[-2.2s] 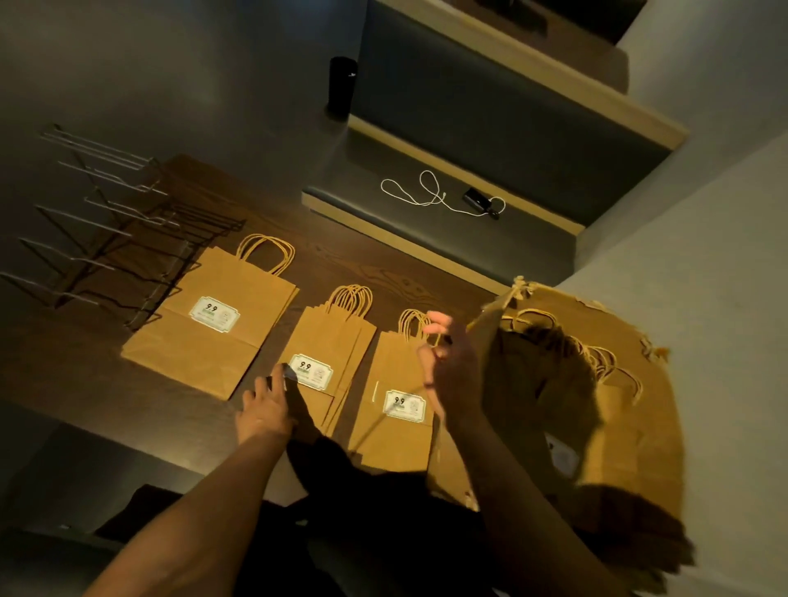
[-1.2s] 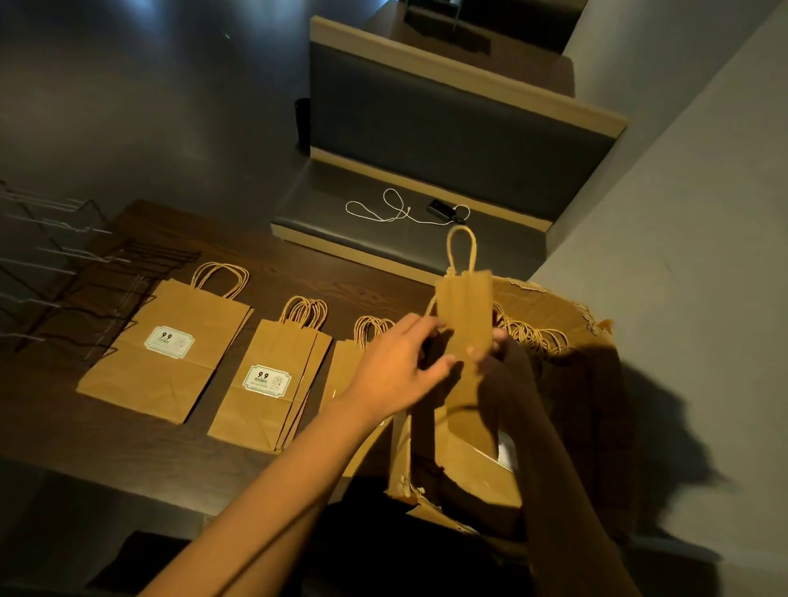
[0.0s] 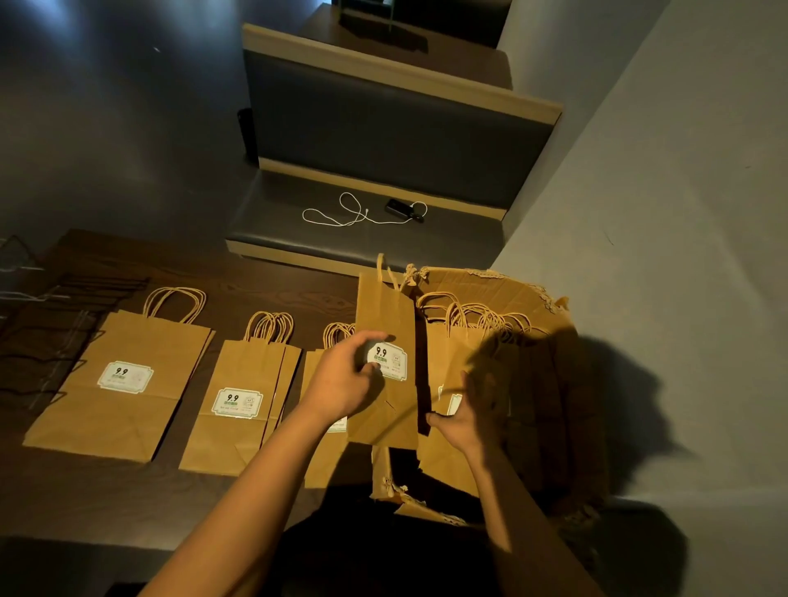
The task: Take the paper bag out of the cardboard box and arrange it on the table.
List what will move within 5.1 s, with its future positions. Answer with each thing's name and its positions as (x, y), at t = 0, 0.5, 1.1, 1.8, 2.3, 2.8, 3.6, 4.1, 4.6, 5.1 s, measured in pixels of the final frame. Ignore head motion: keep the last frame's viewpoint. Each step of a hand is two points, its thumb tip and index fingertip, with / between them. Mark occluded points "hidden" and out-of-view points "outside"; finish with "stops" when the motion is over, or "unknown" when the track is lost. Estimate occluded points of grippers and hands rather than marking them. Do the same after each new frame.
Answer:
small brown paper bag: (385, 363) (384, 360) (353, 338) (339, 335) (244, 307) hidden hidden hidden hidden hidden
small brown paper bag: (465, 396) (459, 370) (379, 361) (371, 364) (300, 330) (213, 353) hidden hidden hidden hidden
small brown paper bag: hidden (475, 410) (475, 410) (475, 410) (469, 304) (249, 373) (242, 399) (213, 417) stops
large brown paper bag: hidden hidden hidden hidden (458, 403) (458, 403) (458, 403) (458, 403) (450, 387) (393, 356)
left hand: (373, 365)/(387, 332) (374, 358)/(381, 329) (364, 361)/(369, 339) (351, 371)/(351, 341) (280, 347)/(272, 321) (205, 373)/(210, 359) (236, 379)/(229, 370) (391, 387)/(367, 361) (385, 371)/(382, 360) (383, 357)/(388, 330)
right hand: (423, 416)/(462, 372) (440, 348)/(468, 316) (411, 361)/(413, 342) (450, 429)/(501, 380) (480, 316)/(488, 314) (284, 380)/(290, 366) (277, 358)/(275, 336) (446, 414)/(496, 386) (467, 376)/(472, 361) (389, 337)/(375, 331)

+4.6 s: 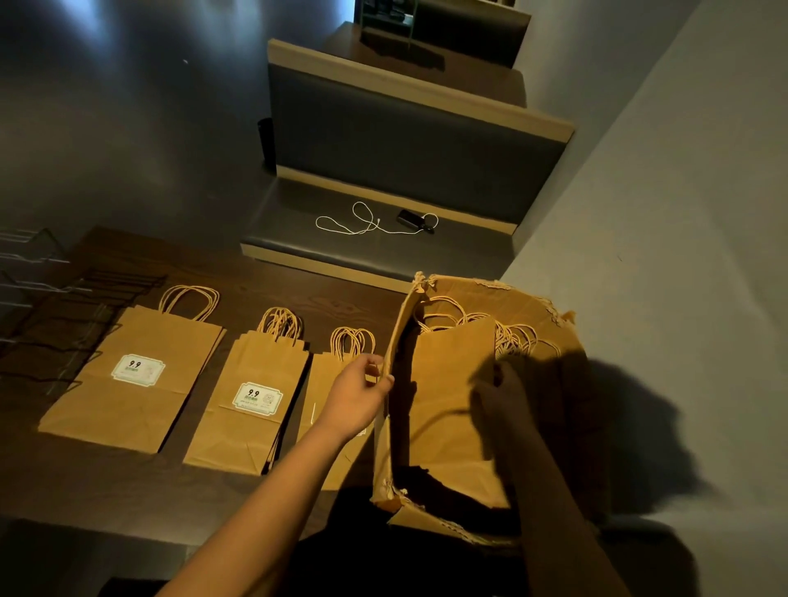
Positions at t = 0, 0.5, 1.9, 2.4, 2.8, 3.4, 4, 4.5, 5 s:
large brown paper bag: (453, 394) (398, 356) (323, 336) (168, 310) hidden hidden hidden hidden hidden
large brown paper bag: hidden (489, 423) (489, 299) (263, 332) (184, 355) (156, 379) (112, 373) (131, 381) (131, 381)
left hand: (390, 375)/(387, 363) (388, 358)/(394, 333) (293, 342)/(300, 305) (191, 320)/(215, 318) (89, 364)/(88, 344) (63, 426)/(68, 415) (114, 367)/(122, 360) (305, 352)/(312, 349) (393, 380)/(385, 375)
right hand: (471, 385)/(477, 370) (395, 340)/(382, 334) (521, 304)/(527, 287) (320, 340)/(326, 331) (231, 354)/(240, 337) (192, 394)/(208, 389) (204, 355)/(198, 353) (450, 378)/(455, 376) unknown

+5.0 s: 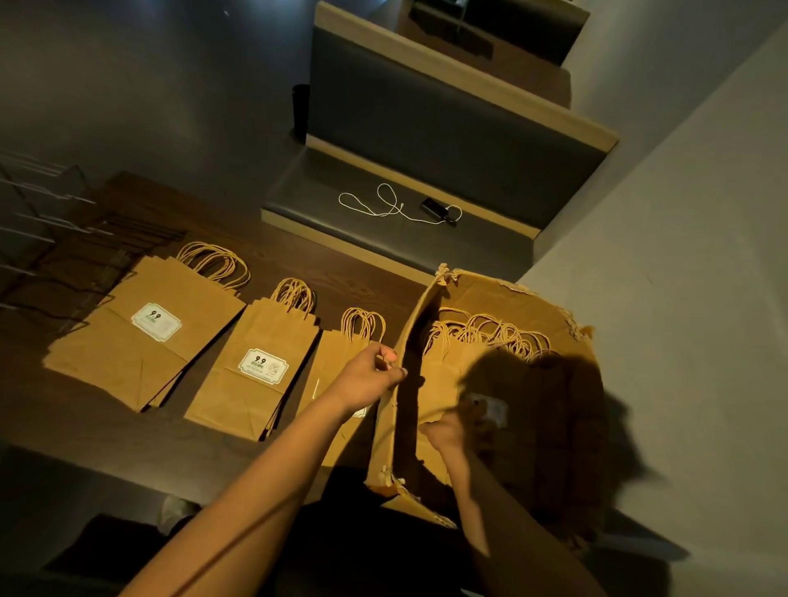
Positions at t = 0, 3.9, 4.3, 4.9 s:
small brown paper bags: (474, 412) (331, 377) (327, 340) (345, 355)
small brown paper bag: hidden (476, 413) (476, 413) (492, 410)
left hand: (405, 370)/(397, 364) (321, 358)/(324, 347) (315, 343)/(325, 334) (329, 347)/(347, 347)

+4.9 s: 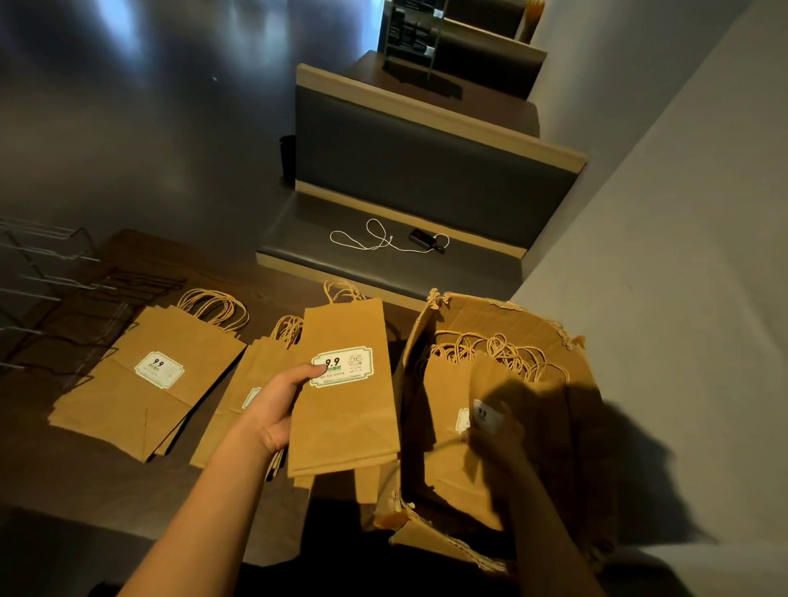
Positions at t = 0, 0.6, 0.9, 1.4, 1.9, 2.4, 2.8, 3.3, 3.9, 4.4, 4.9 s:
small brown paper bags: (346, 384) (319, 346) (283, 349) hidden hidden hidden hidden hidden hidden hidden hidden
small brown paper bag: (492, 425) (361, 380) (331, 389) (341, 383) (333, 380) (302, 377) hidden hidden hidden hidden hidden
small brown paper bag: (452, 425) (452, 425) (452, 425) (452, 425) (472, 421) (349, 341) (203, 371) (262, 397) (349, 431) stops
left hand: (330, 376)/(347, 375) (339, 349)/(361, 364) (329, 381)/(337, 371) (322, 370)/(335, 364) (298, 369)/(317, 353) (283, 356)/(296, 355) (253, 366)/(264, 375) (312, 425)/(290, 396) (344, 468)/(342, 433) (298, 457)/(299, 418) (303, 460)/(290, 422)
right hand: (462, 434)/(499, 406) (335, 415)/(362, 365) (323, 410)/(346, 367) (418, 465)/(464, 419) (466, 428)/(464, 417) (405, 355)/(403, 320) (239, 429)/(232, 393) (296, 441)/(294, 397) (378, 396)/(368, 381) (420, 451)/(448, 424) (461, 448)/(502, 427)

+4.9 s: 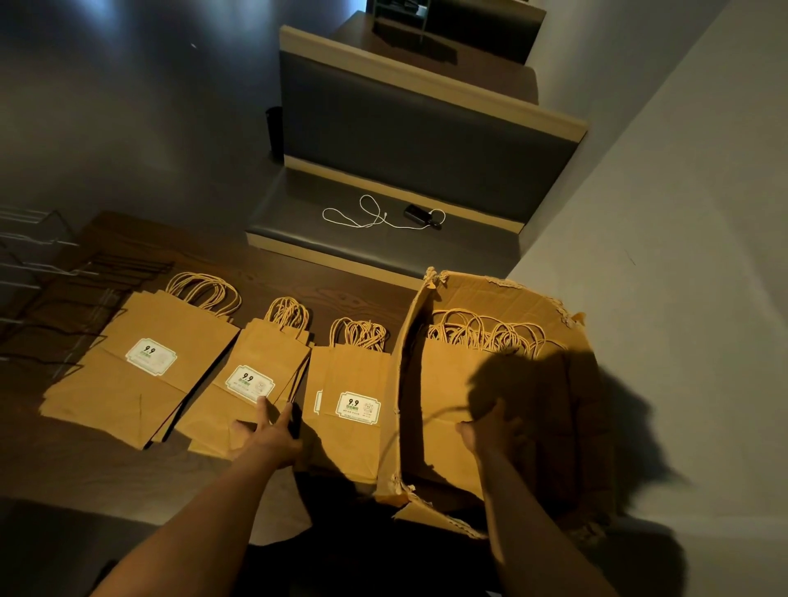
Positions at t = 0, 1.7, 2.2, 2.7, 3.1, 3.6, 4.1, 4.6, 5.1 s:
large brown paper bag: (474, 416) (367, 349) (368, 349) (359, 332) (293, 291) hidden hidden hidden hidden
large brown paper bag: hidden (479, 425) (471, 410) (555, 315) (383, 324) (225, 322) (144, 357) (136, 356) (142, 361)
left hand: (301, 442)/(287, 405) (335, 353)/(345, 329) (339, 352)/(347, 327) (328, 335)/(334, 311) (310, 309)/(327, 298) (156, 302)/(168, 292) (98, 401)/(100, 383) (121, 360)/(120, 356) (288, 310)/(299, 307)

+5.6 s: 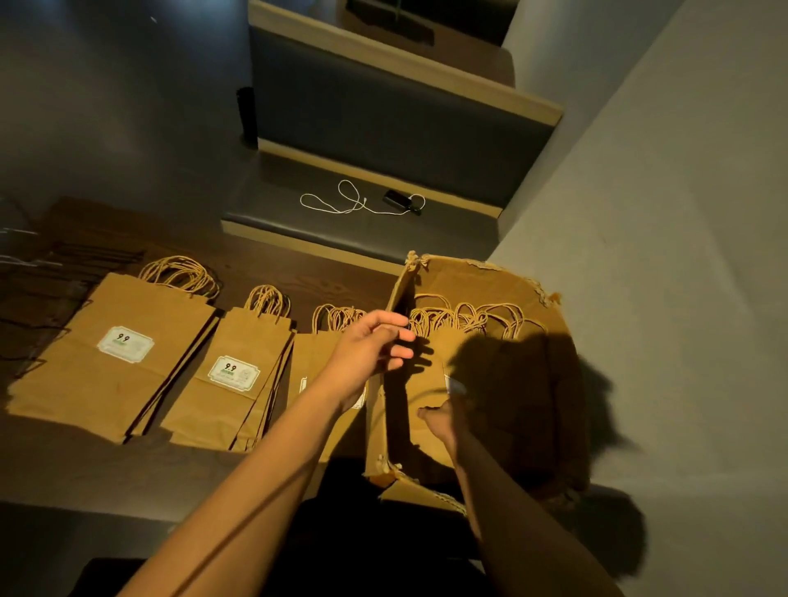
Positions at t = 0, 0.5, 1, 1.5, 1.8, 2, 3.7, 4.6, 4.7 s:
small brown paper bag: (465, 394) (473, 389) (393, 337) (363, 341) (365, 341) (366, 338) hidden hidden hidden
small brown paper bag: hidden hidden (467, 399) (467, 399) (462, 396) (445, 364) (359, 337) (243, 302) (226, 309)
small brown paper bag: hidden hidden hidden hidden hidden hidden (437, 381) (318, 312) (303, 323)
left hand: (392, 329)/(407, 325) (395, 343)/(409, 340) (394, 345)/(399, 331) (359, 352)/(363, 334) (363, 352)/(365, 332) (366, 344)/(368, 325) (350, 352)/(350, 327) (279, 312)/(288, 307) (271, 336)/(274, 323)

